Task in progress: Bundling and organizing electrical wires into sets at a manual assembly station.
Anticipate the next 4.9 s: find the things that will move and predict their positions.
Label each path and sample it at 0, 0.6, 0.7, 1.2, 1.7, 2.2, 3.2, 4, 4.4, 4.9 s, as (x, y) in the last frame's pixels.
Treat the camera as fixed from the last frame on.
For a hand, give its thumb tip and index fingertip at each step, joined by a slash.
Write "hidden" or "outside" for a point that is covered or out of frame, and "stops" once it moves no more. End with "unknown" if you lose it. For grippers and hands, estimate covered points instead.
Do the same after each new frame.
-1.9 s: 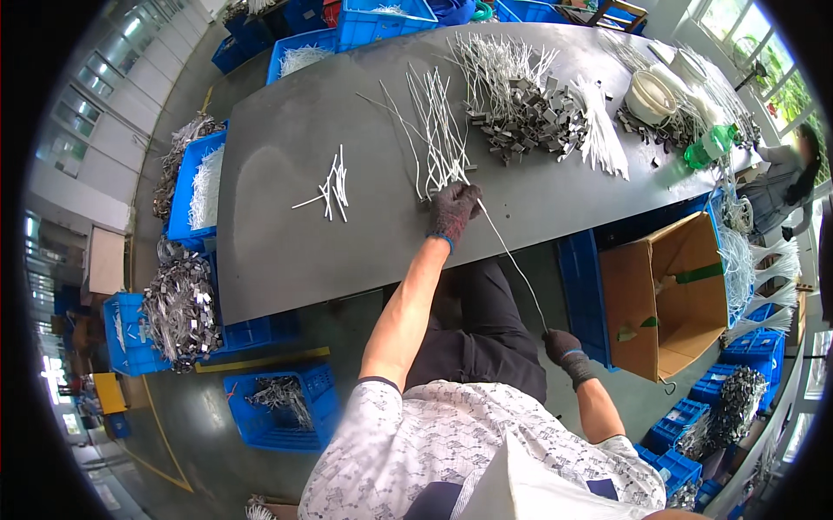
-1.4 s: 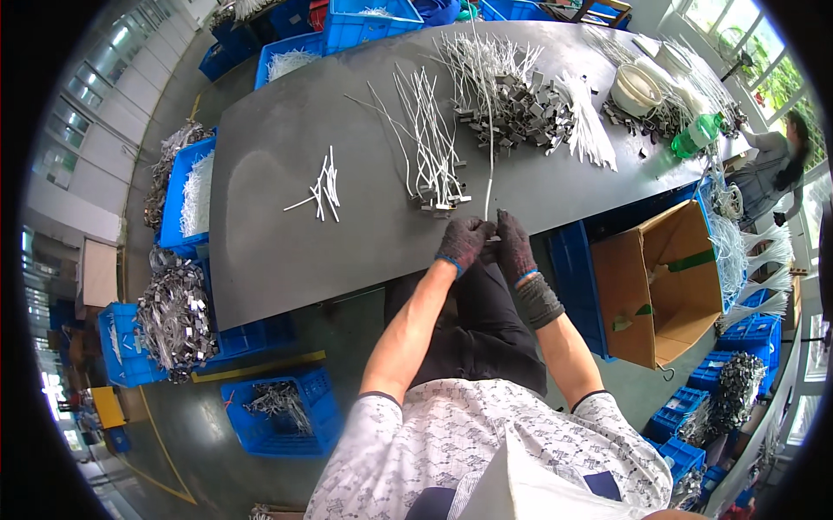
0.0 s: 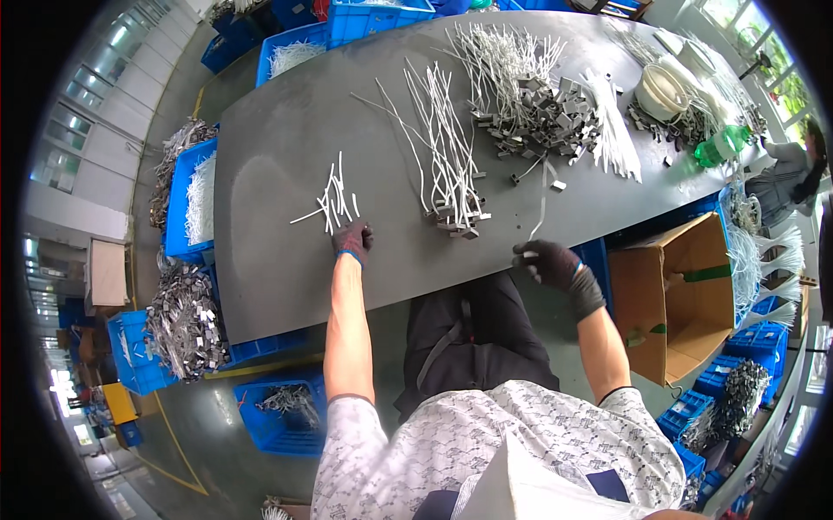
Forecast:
white wire with metal end: (544, 188) (558, 204) (567, 219) (528, 261) (519, 269) (511, 230) (497, 156) hidden hidden hidden
white wire with metal end: hidden (553, 182) (553, 182) (553, 182) (553, 182) (553, 182) (553, 182) (542, 178) (568, 279) (526, 283)
short white sleeve tube: (355, 205) (483, 215) (490, 203) (488, 196) (461, 178) (499, 206) (510, 217) hidden hidden hidden
short white sleeve tube: hidden hidden hidden hidden hidden hidden hidden hidden (393, 221) (417, 175)
left hand: (365, 219)/(364, 223) (465, 214)/(466, 217) (489, 223)/(489, 227) (505, 208)/(508, 209) (484, 205)/(485, 209) (524, 229)/(529, 238) (512, 241)/(508, 244) (353, 221)/(348, 223) (400, 234)/(399, 233) (452, 181)/(459, 187)
right hand: (529, 252)/(523, 255) (564, 292)/(568, 288) (565, 317)/(565, 315) (555, 348)/(556, 343) (553, 351)/(553, 349) (546, 325)/(547, 321) (509, 241)/(516, 223) (538, 239)/(538, 244) (569, 368)/(570, 367) (558, 343)/(559, 341)

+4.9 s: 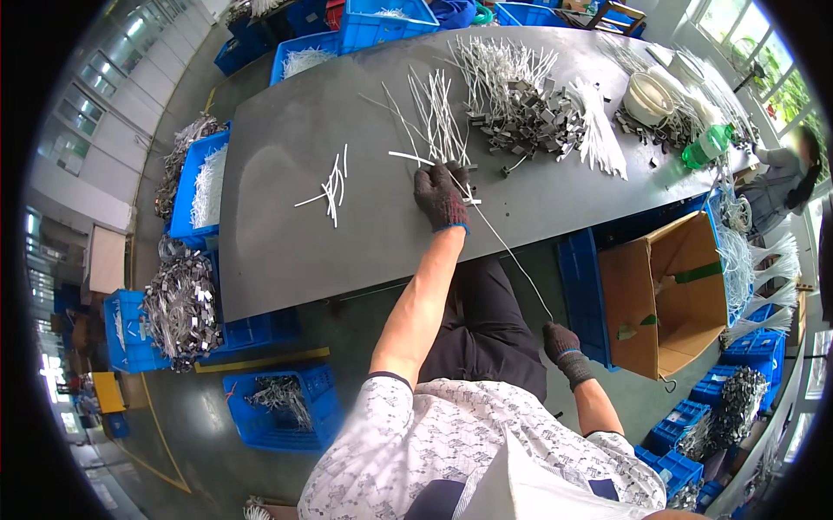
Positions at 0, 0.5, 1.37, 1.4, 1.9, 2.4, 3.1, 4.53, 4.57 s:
white wire with metal end: (508, 251) (517, 258) (498, 264) (496, 264) (494, 256) (494, 258) (498, 247) hidden hidden
short white sleeve tube: (411, 157) (422, 167) (400, 200) (398, 201) (413, 188) (442, 181) (472, 206) hidden hidden
left hand: (442, 164)/(448, 169) (463, 180)/(469, 186) (447, 213)/(452, 224) (445, 211)/(451, 223) (462, 218)/(470, 225) (441, 200)/(447, 198) (484, 220)/(488, 223) (456, 196)/(454, 199) (448, 192)/(446, 195)
right hand: (547, 333)/(548, 332) (548, 348)/(548, 346) (550, 344)/(549, 343) (549, 344)/(548, 343) (548, 346)/(547, 345) (546, 349)/(546, 348) (539, 348)/(538, 344) (504, 188)/(513, 179) (506, 184)/(517, 172)

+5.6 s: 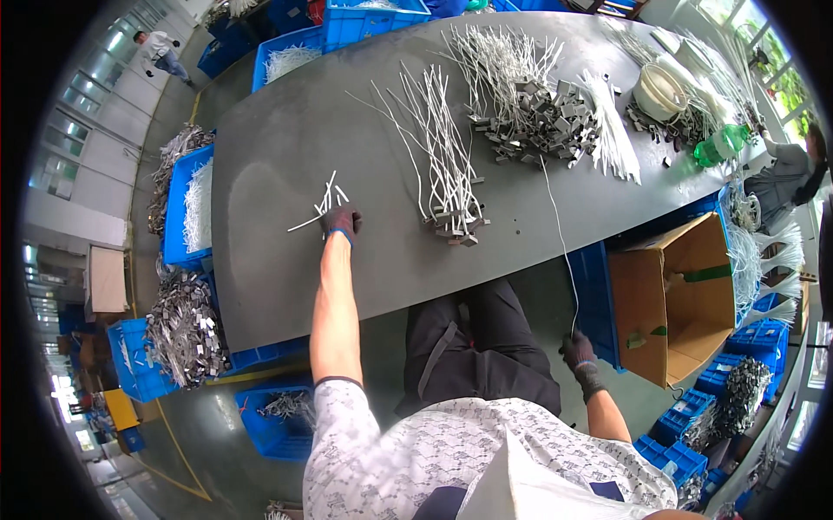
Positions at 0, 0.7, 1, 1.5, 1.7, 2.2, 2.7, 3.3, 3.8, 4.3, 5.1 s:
white wire with metal end: (564, 244) (519, 276) (508, 283) (489, 183) (485, 164) hidden hidden hidden hidden hidden hidden
white wire with metal end: hidden hidden hidden hidden hidden hidden (537, 174) (557, 282) (512, 284) (499, 262) hidden
short white sleeve tube: (338, 198) (401, 182) (464, 184) (513, 237) (513, 257) hidden hidden hidden hidden hidden hidden
short white sleeve tube: hidden (354, 219) (354, 219) (354, 219) (354, 219) (354, 219) (351, 206) (380, 218) (386, 220) hidden hidden
left hand: (354, 207)/(354, 209) (433, 191)/(440, 192) (473, 198)/(476, 204) (533, 270)/(530, 275) (530, 283)/(530, 284) (461, 221)/(468, 232) (357, 215)/(348, 220) (401, 220)/(401, 221) (421, 197)/(431, 198) (470, 217)/(475, 223) (448, 217)/(447, 226)
right hand: (566, 335)/(567, 337) (559, 341)/(563, 342) (562, 357)/(563, 355) (544, 293)/(546, 282) (527, 283)/(537, 261) (536, 203)/(550, 181) (544, 190)/(548, 184) (571, 374)/(571, 370) (559, 342)/(561, 341) (543, 335)/(545, 332) (513, 221)/(509, 221)

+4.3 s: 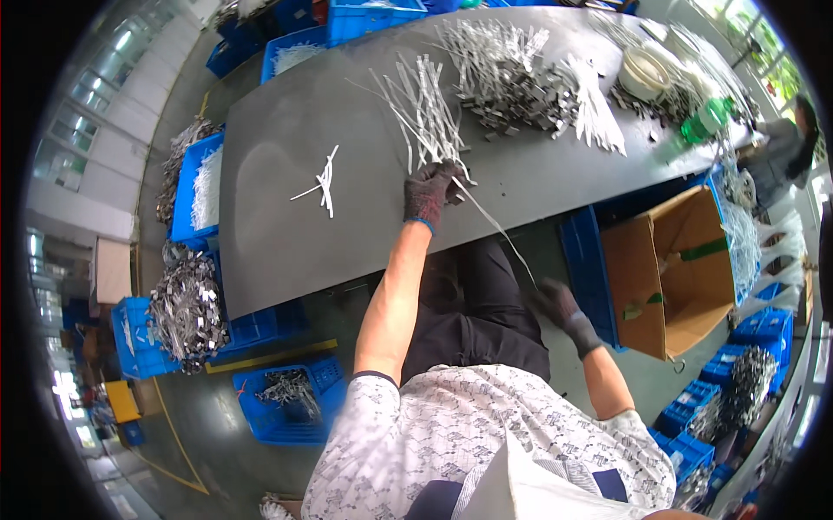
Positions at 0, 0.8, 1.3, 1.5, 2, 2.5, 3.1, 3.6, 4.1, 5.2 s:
bundle of white wires with metal ends: (432, 123) (432, 123) (430, 121) (413, 122) (403, 142) (399, 150) (351, 84) (359, 80) (364, 80) (384, 119)
left hand: (453, 167)/(458, 173) (434, 171)/(434, 182) (425, 134)/(395, 140) (435, 130)/(398, 129) (408, 148)/(400, 148) (405, 158)/(396, 158) (372, 75)/(356, 73) (356, 40)/(354, 50) (366, 47)/(361, 54) (372, 86)/(380, 100)
right hand: (534, 293)/(536, 292) (497, 175)/(495, 178) (440, 151)/(450, 140) (420, 167)/(423, 151) (525, 176)/(528, 163) (532, 179)/(534, 167) (533, 182)/(534, 163) (535, 184)/(537, 166) (536, 179)/(538, 166) (592, 145)/(598, 144)

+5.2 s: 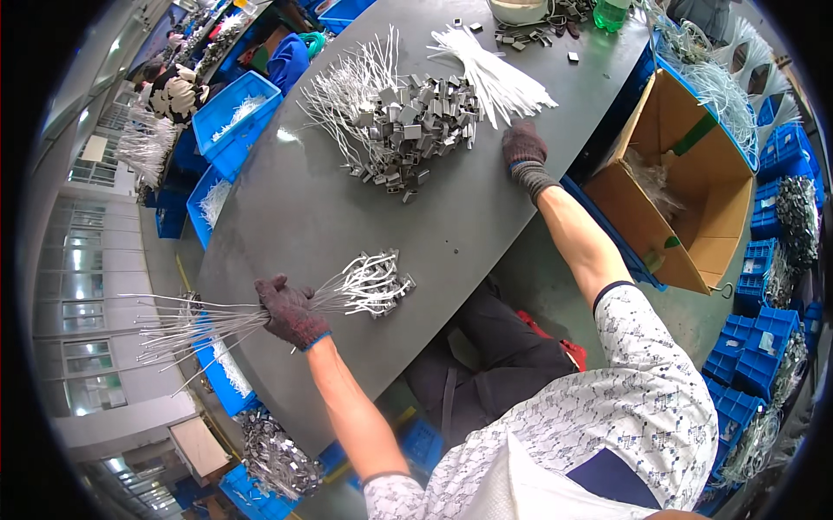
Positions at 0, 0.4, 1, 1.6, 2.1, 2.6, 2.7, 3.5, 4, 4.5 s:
bundle of white wires with metal ends: (289, 309) (289, 307) (292, 309) (295, 306) (295, 307) (295, 310) (299, 311) (311, 301) (313, 301) (327, 304)
long white tie strip: hidden hidden hidden (513, 102) (512, 136) (492, 159) (496, 156) (348, 275) (353, 303) (359, 332)
left hand: (259, 282)/(277, 282) (264, 277)/(279, 278) (268, 279)/(282, 278) (278, 275)/(290, 275) (275, 273)/(287, 272) (273, 279)/(287, 277) (280, 279)/(294, 279) (323, 280)/(326, 262) (324, 282)/(347, 289) (346, 290)/(356, 298)
right hand: (509, 126)/(515, 119) (514, 152)/(519, 148) (519, 125)/(526, 124) (517, 122)/(523, 119) (528, 166)/(531, 166) (526, 188)/(521, 178) (523, 183)/(522, 175) (364, 268)/(366, 260) (360, 367)/(359, 357) (372, 353)/(361, 346)

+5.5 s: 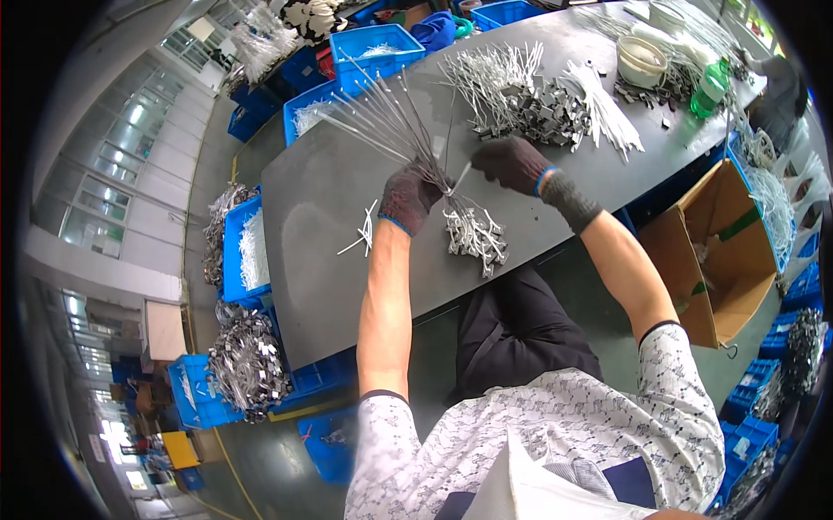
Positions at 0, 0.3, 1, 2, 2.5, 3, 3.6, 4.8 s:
bundle of white wires with metal ends: (436, 179) (430, 186) (430, 185) (436, 183) (436, 182) (429, 189) (438, 186) (274, 261)
long white tie strip: (458, 181) (459, 167) hidden (447, 184) (449, 187) (448, 195) (449, 186) hidden
left hand: (425, 157)/(431, 162) (446, 161)/(449, 170) (438, 167)/(440, 166) (401, 169)/(414, 182) (439, 165)/(444, 167) (438, 180)/(434, 176) (444, 184)/(439, 189) (201, 234)/(241, 228)
right hand: (478, 165)/(475, 163) (456, 127)/(454, 117) (451, 181)/(447, 190) (471, 180)/(470, 178) (459, 170)/(458, 182) (457, 189)/(446, 190) (465, 182)/(469, 180) (586, 239)/(582, 241)

